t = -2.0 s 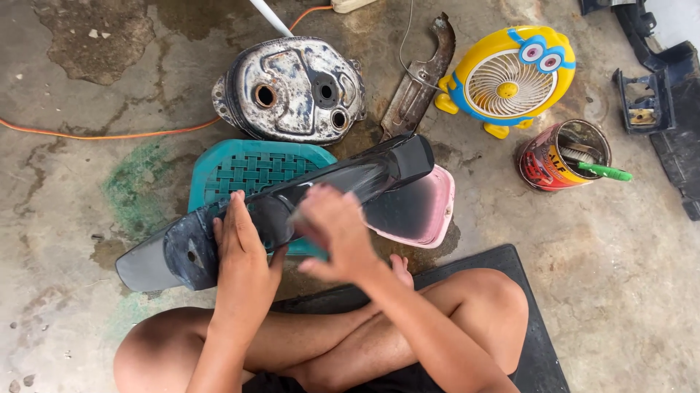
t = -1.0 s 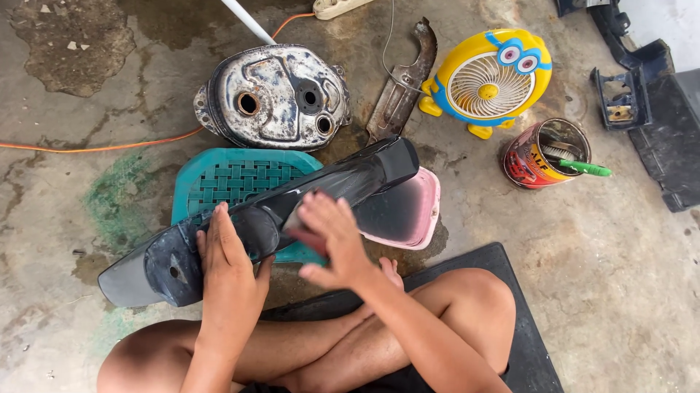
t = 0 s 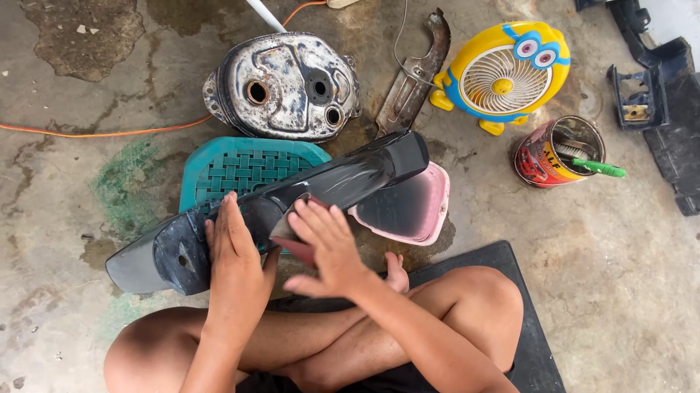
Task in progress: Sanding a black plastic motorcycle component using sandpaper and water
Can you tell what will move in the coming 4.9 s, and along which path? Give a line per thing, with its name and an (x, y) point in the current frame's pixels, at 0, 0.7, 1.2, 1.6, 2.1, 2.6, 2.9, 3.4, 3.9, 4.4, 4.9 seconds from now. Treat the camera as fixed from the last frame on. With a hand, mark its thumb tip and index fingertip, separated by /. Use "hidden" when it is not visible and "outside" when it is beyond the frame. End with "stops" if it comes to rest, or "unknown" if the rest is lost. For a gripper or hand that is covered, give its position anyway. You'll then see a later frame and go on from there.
reddish-brown sandpaper: (299, 231) (363, 166) (357, 166) (308, 193) (318, 192) (313, 201) (338, 184) (342, 184) (331, 188) (337, 185) (364, 169)
right hand: (287, 284)/(293, 221) (353, 186)/(357, 149) (348, 181)/(346, 147) (305, 233)/(305, 173) (311, 227)/(311, 168) (295, 244)/(309, 173) (315, 217)/(337, 158) (318, 210)/(341, 157) (316, 220)/(333, 162) (319, 214)/(337, 158) (349, 184)/(362, 151)

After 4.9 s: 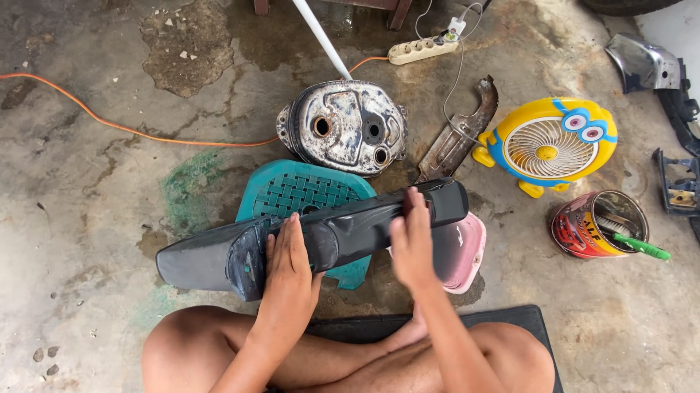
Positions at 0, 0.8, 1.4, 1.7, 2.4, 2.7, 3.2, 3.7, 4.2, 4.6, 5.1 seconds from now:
reddish-brown sandpaper: (411, 209) (361, 229) (388, 212) (352, 238) (372, 222) (352, 236) (353, 237) (347, 245) (354, 242) (409, 211) (423, 205)
left hand: (318, 273)/(295, 221) (317, 274)/(295, 223) (321, 274)/(297, 223) (315, 276)/(298, 224) (320, 276)/(298, 224) (315, 276)/(298, 225) (320, 274)/(297, 224) (334, 267)/(297, 222) stops
right hand: (396, 220)/(411, 192) (350, 265)/(358, 207) (373, 233)/(385, 193) (336, 277)/(354, 213) (364, 250)/(369, 200) (338, 279)/(354, 213) (337, 278)/(353, 212) (332, 290)/(348, 216) (338, 286)/(359, 216) (399, 232)/(410, 194) (420, 218)/(423, 191)

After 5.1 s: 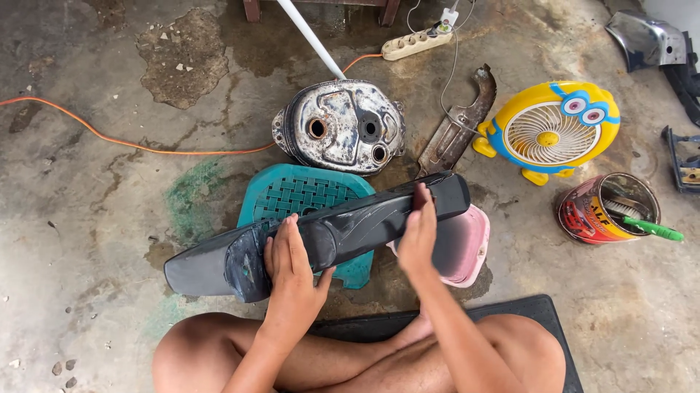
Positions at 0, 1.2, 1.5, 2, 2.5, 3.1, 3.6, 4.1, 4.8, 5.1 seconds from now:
reddish-brown sandpaper: (419, 201) (383, 223) (398, 208) (348, 233) (348, 230) (379, 208) (398, 196) (425, 191) (427, 191) (421, 193)
right hand: (415, 214)/(418, 186) (374, 261)/(388, 204) (390, 235)/(393, 189) (345, 285)/(348, 216) (330, 277)/(340, 205) (367, 232)/(369, 189) (390, 216)/(393, 184) (422, 195)/(425, 180) (423, 195)/(427, 180) (424, 199)/(421, 179)

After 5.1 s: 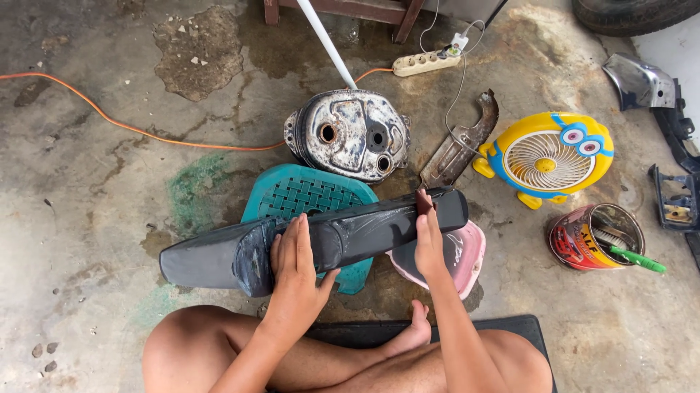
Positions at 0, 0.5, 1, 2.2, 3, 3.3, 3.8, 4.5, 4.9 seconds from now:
reddish-brown sandpaper: (423, 203) (431, 197) (442, 193) hidden hidden (440, 195) (414, 202) (443, 199) hidden
right hand: (427, 209)/(424, 190) (439, 200)/(435, 186) (441, 198)/(444, 182) (451, 177)/(465, 175) (439, 192)/(455, 180) (431, 199)/(443, 186) (414, 211)/(414, 188) (437, 203)/(444, 190) (446, 196)/(452, 188)

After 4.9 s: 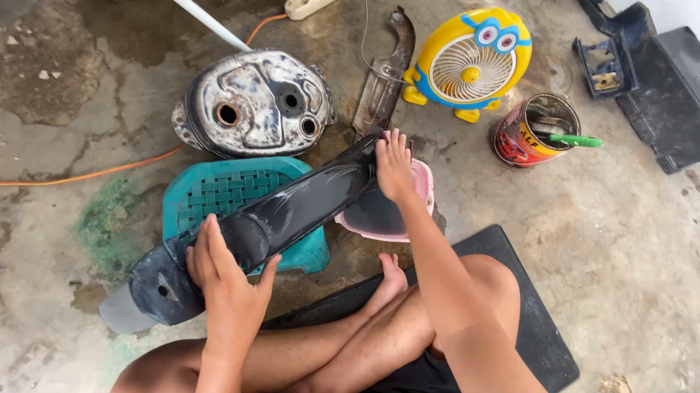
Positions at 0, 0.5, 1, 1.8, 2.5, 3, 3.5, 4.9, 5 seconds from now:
reddish-brown sandpaper: hidden hidden hidden (397, 147) (381, 156) (391, 154) (383, 163) (373, 162) (376, 163)
right hand: (380, 143)/(387, 131) (378, 143)/(388, 132) (373, 150)/(387, 138) (384, 158)/(387, 142) (372, 155)/(393, 147) (374, 152)/(397, 143) (374, 171)/(380, 154) (366, 155)/(383, 141) (365, 159)/(381, 145)

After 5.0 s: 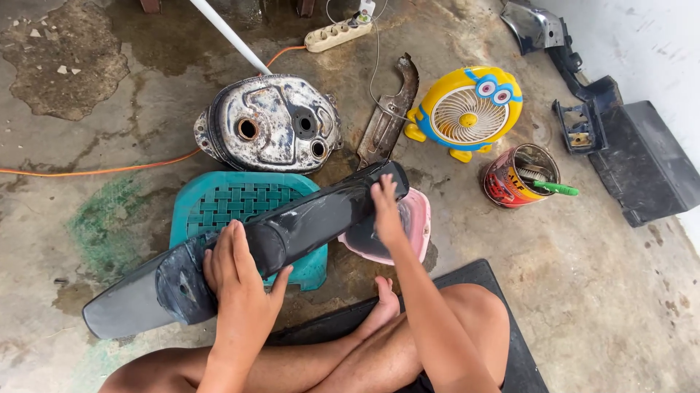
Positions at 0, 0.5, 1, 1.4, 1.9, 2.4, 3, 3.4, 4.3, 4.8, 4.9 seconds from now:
long black plastic motorcycle part: (257, 247) (260, 245) (253, 244) (256, 243) (265, 240) (273, 234) (273, 234) (269, 237) (268, 238) (256, 243) (256, 245)
reddish-brown sandpaper: (382, 191) (377, 207) (362, 214) (358, 207) (332, 228) (358, 207) (355, 207) (373, 197) (309, 238) (293, 252) (314, 232)
left hand: (289, 267)/(238, 228) (290, 265)/(237, 225) (289, 265)/(239, 224) (289, 260)/(239, 216) (262, 265)/(243, 215) (248, 289)/(242, 209) (250, 283)/(245, 211) (252, 282)/(245, 211) (251, 276)/(234, 208) (249, 274)/(223, 221) (250, 274)/(224, 220)
right hand: (374, 186)/(386, 174) (383, 192)/(380, 181) (365, 206)/(368, 185) (353, 215)/(363, 188) (329, 235)/(345, 197) (334, 222)/(356, 189) (338, 217)/(363, 187) (360, 204)/(372, 184) (273, 286)/(312, 216) (254, 305)/(282, 226) (282, 272)/(303, 211)

